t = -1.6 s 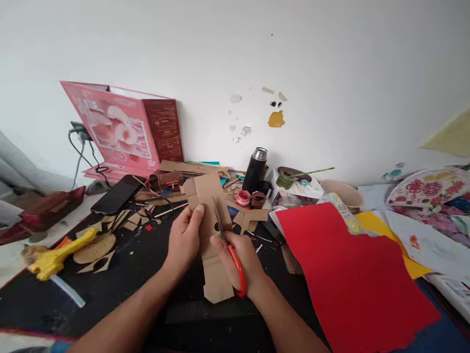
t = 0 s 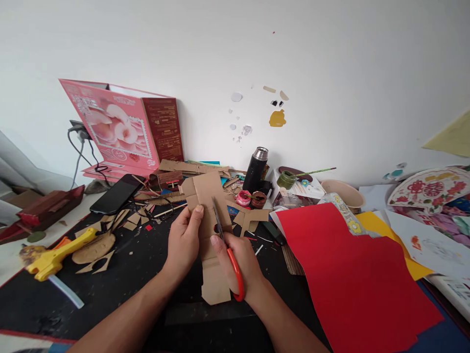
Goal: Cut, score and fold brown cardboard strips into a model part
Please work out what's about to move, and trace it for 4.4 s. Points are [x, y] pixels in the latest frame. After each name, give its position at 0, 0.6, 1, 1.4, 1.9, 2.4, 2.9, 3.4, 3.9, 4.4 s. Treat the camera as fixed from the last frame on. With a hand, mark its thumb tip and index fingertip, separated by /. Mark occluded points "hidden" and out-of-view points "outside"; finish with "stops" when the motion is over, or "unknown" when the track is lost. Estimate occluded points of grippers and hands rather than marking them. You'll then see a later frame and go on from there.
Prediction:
left hand: [203, 206]/[202, 216] [203, 205]/[202, 218] [206, 203]/[205, 214] [206, 202]/[206, 213] [206, 201]/[203, 215] [207, 201]/[205, 213] [205, 202]/[201, 217] [206, 202]/[203, 215] [212, 205]/[205, 219] [213, 206]/[209, 220]
right hand: [207, 238]/[219, 256] [208, 239]/[221, 257] [203, 245]/[219, 256] [201, 255]/[210, 252] [201, 260]/[208, 252] [201, 253]/[214, 256] [198, 265]/[208, 252] [203, 251]/[209, 253] [207, 239]/[220, 259] [207, 239]/[223, 259]

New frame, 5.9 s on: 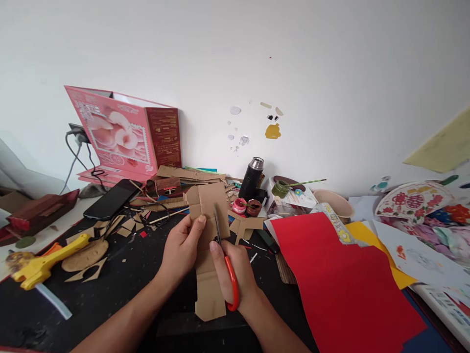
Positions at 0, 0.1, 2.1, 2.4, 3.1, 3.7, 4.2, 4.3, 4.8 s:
red and yellow scissors: [224, 255] [224, 255] [241, 253] [249, 247] [248, 246] [248, 245] [233, 248] [229, 249] [222, 250]
creased brown cardboard sheet: [208, 248] [208, 248] [206, 258] [211, 249] [232, 230] [224, 206] [183, 197] [177, 194] [171, 193]
left hand: [208, 217]/[207, 226] [208, 217]/[206, 227] [218, 220]/[214, 225] [211, 213]/[210, 226] [227, 286]/[226, 273] [219, 221]/[216, 238] [188, 199]/[188, 202] [180, 196]/[182, 198] [174, 195]/[175, 198]
right hand: [208, 242]/[216, 266] [208, 243]/[216, 266] [231, 225]/[228, 243] [241, 218]/[240, 238] unknown

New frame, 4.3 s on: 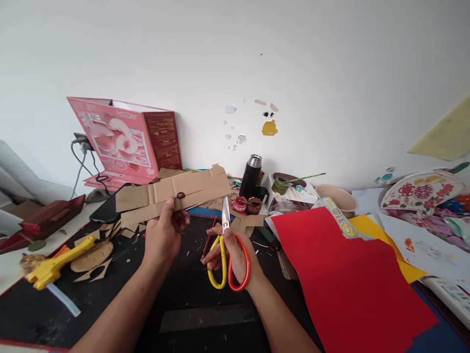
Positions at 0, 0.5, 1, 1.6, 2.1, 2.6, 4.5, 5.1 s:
creased brown cardboard sheet: [175, 194] [169, 193] [179, 197] [181, 198] [180, 199] [181, 199] [184, 201] [185, 201]
left hand: [177, 195]/[180, 198] [171, 194]/[174, 198] [180, 200]/[187, 203] [181, 201]/[190, 205] [182, 203]/[189, 204] [183, 202]/[191, 204] [187, 204]/[188, 214] [187, 204]/[190, 212]
right hand: [229, 225]/[206, 233] [210, 237]/[202, 243] [212, 235]/[206, 243] [213, 234]/[207, 243] [214, 233]/[209, 244] [213, 233]/[210, 246] stops

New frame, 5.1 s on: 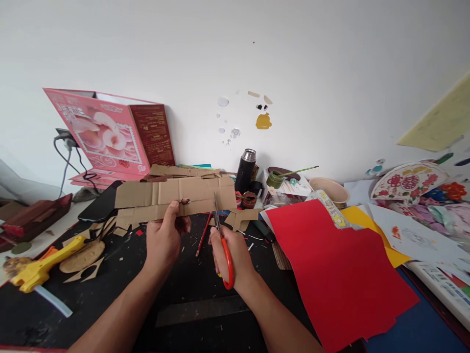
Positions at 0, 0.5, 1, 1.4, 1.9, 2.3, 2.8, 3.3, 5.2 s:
right hand: [210, 227]/[207, 243] [208, 228]/[206, 242] [207, 228]/[206, 244] [207, 229]/[208, 245] [206, 230]/[207, 245] [199, 233]/[205, 243] [201, 231]/[203, 240] [201, 230]/[203, 241] [205, 227]/[212, 244]

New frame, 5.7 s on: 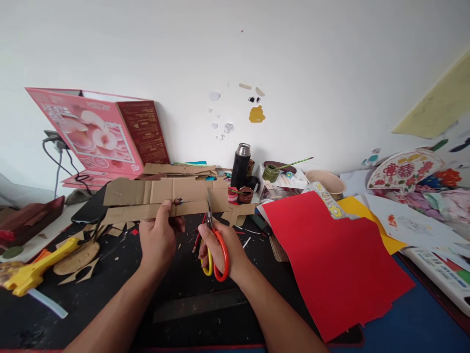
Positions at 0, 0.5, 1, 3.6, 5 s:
red and yellow scissors: [212, 236] [210, 237] [209, 237] hidden [232, 224]
creased brown cardboard sheet: [168, 197] [164, 194] [157, 193] [215, 264] [187, 169]
left hand: [173, 201]/[179, 206] [167, 200]/[174, 205] [160, 198]/[162, 201] [214, 270]/[194, 269] [212, 188]/[210, 183]
right hand: [198, 224]/[199, 236] [194, 230]/[189, 230] [197, 226]/[191, 231] unknown

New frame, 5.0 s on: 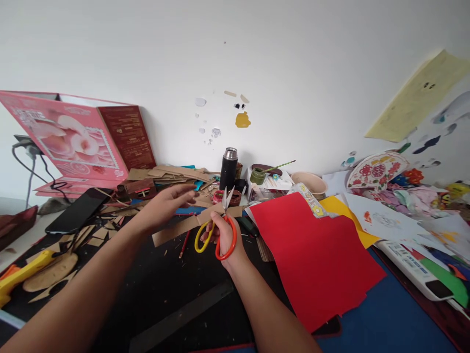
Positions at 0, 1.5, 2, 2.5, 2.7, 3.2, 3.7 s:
narrow brown cardboard strip: [184, 227] [188, 230] [188, 232] [187, 237] [188, 238] [186, 238] [184, 239]
left hand: [199, 193]/[197, 188] [200, 231]/[200, 226] [196, 222]/[199, 235] [198, 226]/[198, 241] [198, 228]/[199, 238] [198, 228]/[199, 240] [194, 223]/[201, 241]
right hand: [210, 210]/[213, 219] [206, 213]/[203, 221] [203, 214]/[201, 223] [204, 214]/[200, 226] [206, 213]/[201, 227] [206, 213]/[201, 226] [200, 217]/[203, 228]

